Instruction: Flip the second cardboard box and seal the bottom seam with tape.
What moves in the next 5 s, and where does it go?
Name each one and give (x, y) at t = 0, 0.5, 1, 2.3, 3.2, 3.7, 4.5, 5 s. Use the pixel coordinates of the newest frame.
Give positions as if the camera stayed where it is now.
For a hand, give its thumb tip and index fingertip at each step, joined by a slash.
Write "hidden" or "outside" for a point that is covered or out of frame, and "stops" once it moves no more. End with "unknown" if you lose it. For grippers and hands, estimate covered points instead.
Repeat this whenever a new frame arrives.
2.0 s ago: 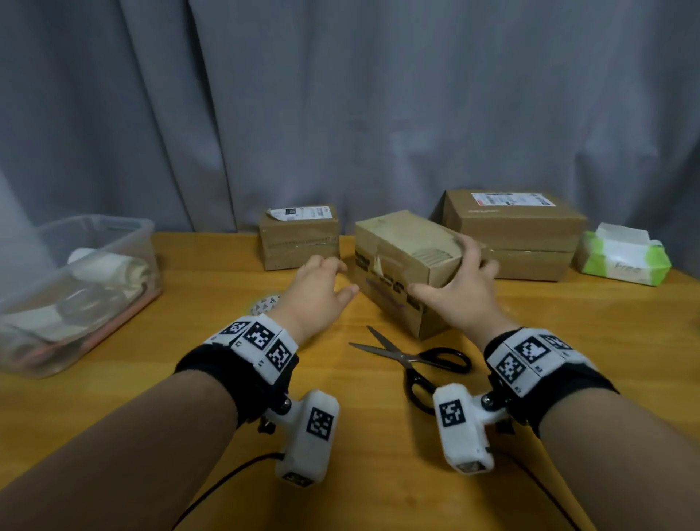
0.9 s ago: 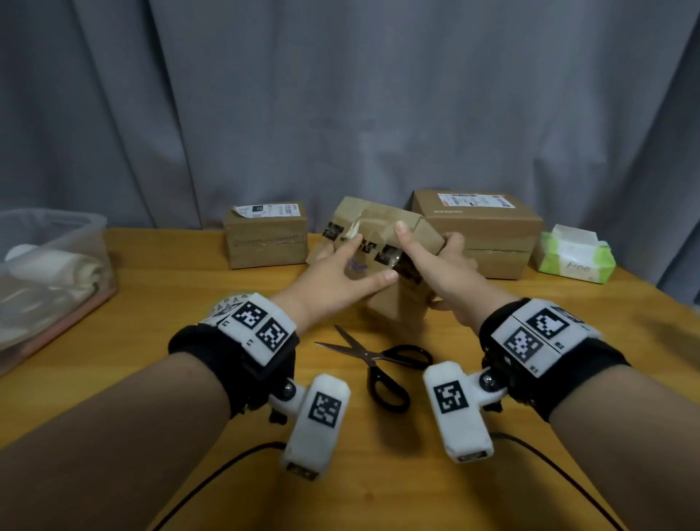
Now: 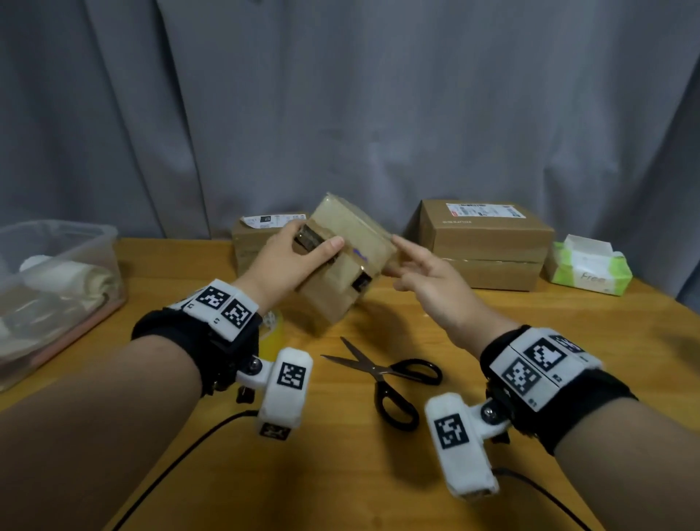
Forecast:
Decathlon cardboard box: (342, 258) (364, 244) (348, 249) (389, 312) (364, 311) stops
yellowish packing tape roll: (265, 330) (265, 330) (265, 330) (265, 330) (247, 341) (239, 244) (348, 206) (347, 210)
left hand: (342, 232)/(322, 227) (360, 218)/(311, 224) (297, 243)/(311, 258) (314, 248)/(322, 241) (289, 297)/(268, 281) (241, 212)/(229, 195) (334, 189)/(331, 202) (306, 205)/(305, 213)
right hand: (397, 283)/(390, 234) (382, 276)/(359, 236) (405, 256)/(401, 271) (423, 326)/(434, 245) (359, 284)/(361, 265) (345, 248)/(358, 235) (342, 190)/(357, 206) (342, 157)/(387, 186)

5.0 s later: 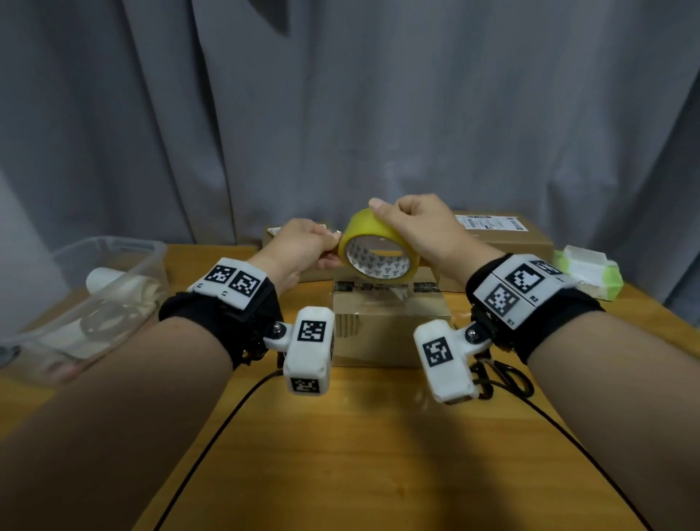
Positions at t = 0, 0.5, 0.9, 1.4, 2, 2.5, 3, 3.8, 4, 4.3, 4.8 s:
Decathlon cardboard box: (385, 320) (385, 320) (385, 320) (385, 320) (385, 320) (385, 320) (385, 320) (385, 320) (385, 320) (392, 318) (358, 316)
yellowish packing tape roll: (378, 247) (416, 271) (412, 273) (406, 271) (405, 273) (402, 274) (404, 270) (433, 262) (431, 263) (427, 262) (387, 263)
left hand: (338, 233)/(338, 241) (313, 272)/(315, 278) (309, 289)/(308, 294) (304, 289)/(304, 294) (330, 302)/(333, 311) (336, 264)/(345, 286) (363, 287)/(350, 302) (364, 296)/(348, 268) (370, 300)/(352, 279) (402, 318)/(374, 275) (376, 320)/(346, 272)
right hand: (372, 199)/(410, 224) (362, 252)/(396, 246) (373, 245)/(394, 249) (374, 237)/(397, 247) (372, 239)/(397, 248) (368, 241)/(390, 251) (375, 231)/(398, 243) (398, 230)/(428, 232) (407, 225)/(430, 223) (403, 226)/(422, 230) (371, 227)/(391, 245)

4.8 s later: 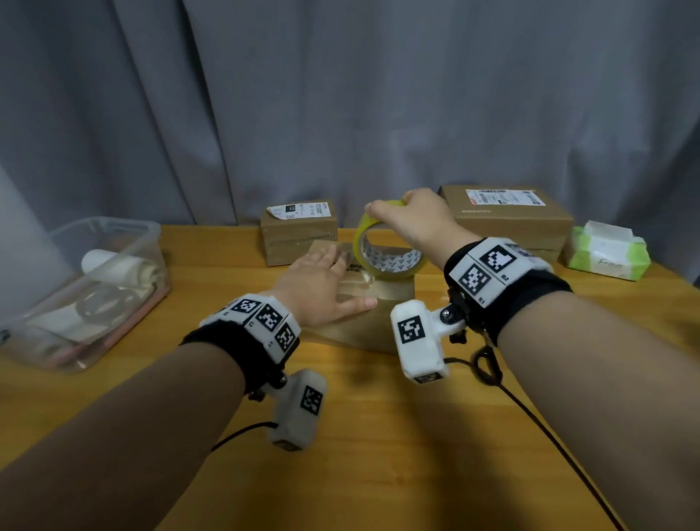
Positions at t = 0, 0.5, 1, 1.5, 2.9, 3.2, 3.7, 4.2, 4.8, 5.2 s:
Decathlon cardboard box: (359, 298) (363, 297) (363, 297) (363, 296) (367, 306) (388, 283) (360, 300) (364, 292) (358, 293) (356, 293)
yellowish packing tape roll: (389, 242) (456, 274) (456, 282) (454, 299) (454, 292) (454, 208) (341, 212) (405, 210) (393, 209) (413, 192)
left hand: (375, 303)/(346, 251) (372, 307)/(349, 252) (372, 309)/(348, 253) (383, 310)/(358, 253) (433, 319)/(428, 256) (436, 265)/(410, 203) (341, 257)/(327, 225) (330, 251)/(317, 215) (380, 271)/(347, 230) (378, 253)/(341, 218)
right hand: (370, 202)/(393, 222) (414, 245)/(446, 251) (416, 255)/(444, 261) (412, 264)/(442, 274) (449, 251)/(451, 269) (448, 152)/(458, 178) (295, 168)/(323, 182) (355, 169)/(381, 179) (352, 167)/(372, 170) (370, 171)/(396, 172)

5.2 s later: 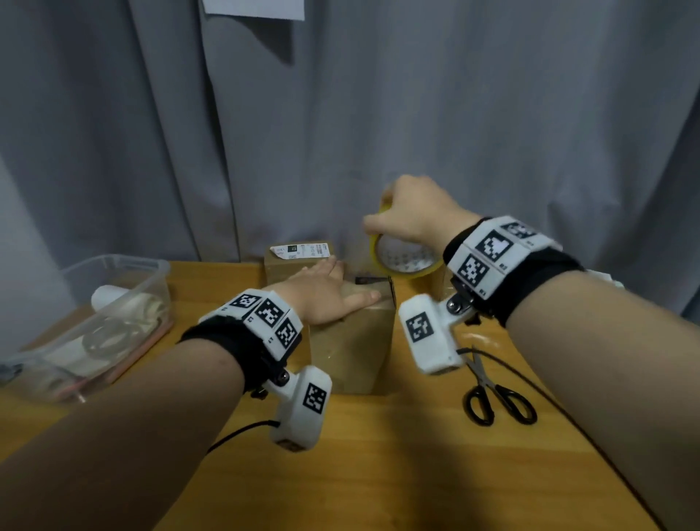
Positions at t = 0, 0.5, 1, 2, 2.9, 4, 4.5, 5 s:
Decathlon cardboard box: (353, 331) (355, 328) (355, 328) (360, 329) (352, 324) (388, 334) (386, 353) (398, 353)
yellowish packing tape roll: (407, 241) (445, 290) (426, 321) (441, 272) (427, 331) (423, 269) (393, 291) (444, 296)
left hand: (375, 295)/(341, 261) (380, 295)/(346, 269) (382, 292)/(349, 263) (409, 306)/(365, 265) (434, 321)/(409, 288) (378, 294)/(362, 275) (361, 324)/(353, 297) (362, 327)/(357, 297)
right hand: (369, 223)/(392, 224) (394, 262)/(437, 274) (386, 277)/(407, 295) (405, 242)/(433, 245) (400, 286)/(425, 308) (383, 239)/(415, 245) (353, 263)/(385, 274) (405, 264)/(425, 268)

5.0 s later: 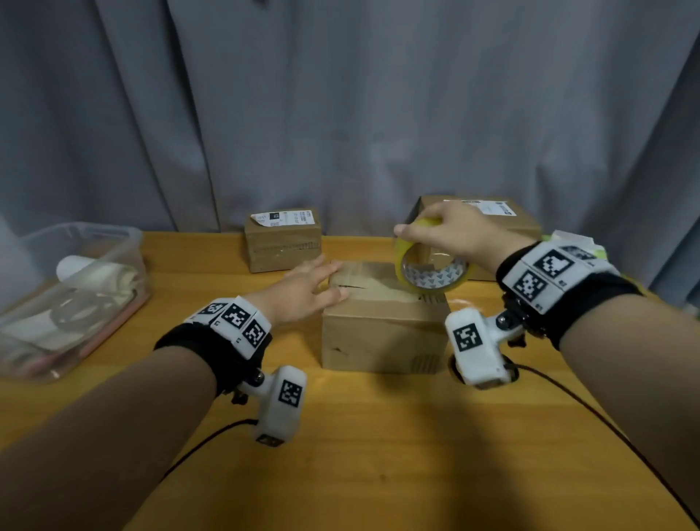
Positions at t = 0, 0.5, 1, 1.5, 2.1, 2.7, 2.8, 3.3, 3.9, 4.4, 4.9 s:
Decathlon cardboard box: (385, 317) (383, 319) (351, 316) (354, 315) (354, 315) (365, 313) (358, 309) (376, 294) (359, 305) (356, 306) (352, 298)
yellowish packing tape roll: (431, 258) (419, 264) (377, 255) (458, 291) (445, 325) (441, 323) (437, 314) (410, 213) (403, 216) (403, 219) (441, 225)
left hand: (348, 292)/(342, 263) (389, 332)/(364, 274) (361, 324)/(336, 266) (356, 328)/(336, 266) (404, 329)/(393, 284) (402, 328)/(406, 255) (405, 327)/(403, 253) (387, 270)/(351, 214) (345, 255)/(333, 227) (380, 274)/(338, 232) (367, 281)/(333, 229)
right hand: (392, 226)/(412, 231) (393, 228)/(403, 237) (350, 220)/(381, 231) (410, 257)/(448, 276) (399, 280)/(425, 303) (406, 270)/(421, 301) (423, 267)/(435, 291) (395, 155)/(402, 176) (357, 187)/(369, 189) (358, 190)/(367, 191) (399, 203)/(424, 205)

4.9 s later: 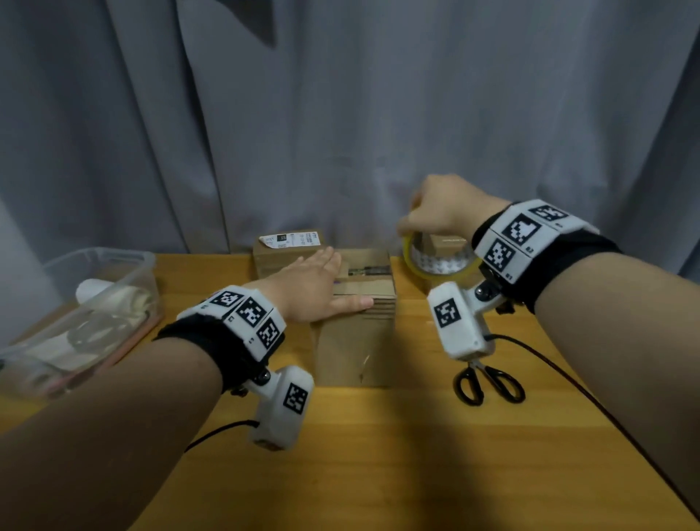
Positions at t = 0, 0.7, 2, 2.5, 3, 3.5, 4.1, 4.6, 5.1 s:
Decathlon cardboard box: (355, 319) (356, 318) (361, 298) (361, 294) (365, 299) (354, 296) (359, 294) (358, 293) (362, 303)
yellowish packing tape roll: (441, 247) (443, 306) (375, 329) (369, 328) (315, 314) (306, 313) (313, 316) (318, 318) (339, 336)
black-handled scissors: (480, 369) (480, 369) (459, 369) (451, 363) (375, 245) (355, 238) (357, 239) (368, 221) (433, 295)
left hand: (369, 302)/(337, 252) (371, 299)/(374, 261) (383, 287)/(367, 258) (375, 279)/(362, 251) (346, 275)/(359, 255) (328, 269)/(324, 277) (332, 271)/(331, 272) (334, 275)/(335, 277) (339, 297)/(347, 294)
right hand: (400, 227)/(424, 229) (396, 265)/(431, 285) (460, 357)/(477, 352) (452, 365)/(463, 358) (377, 261)/(375, 235) (347, 261)/(366, 238) (346, 260)/(367, 238) (350, 239)/(369, 227) (418, 303)/(430, 305)

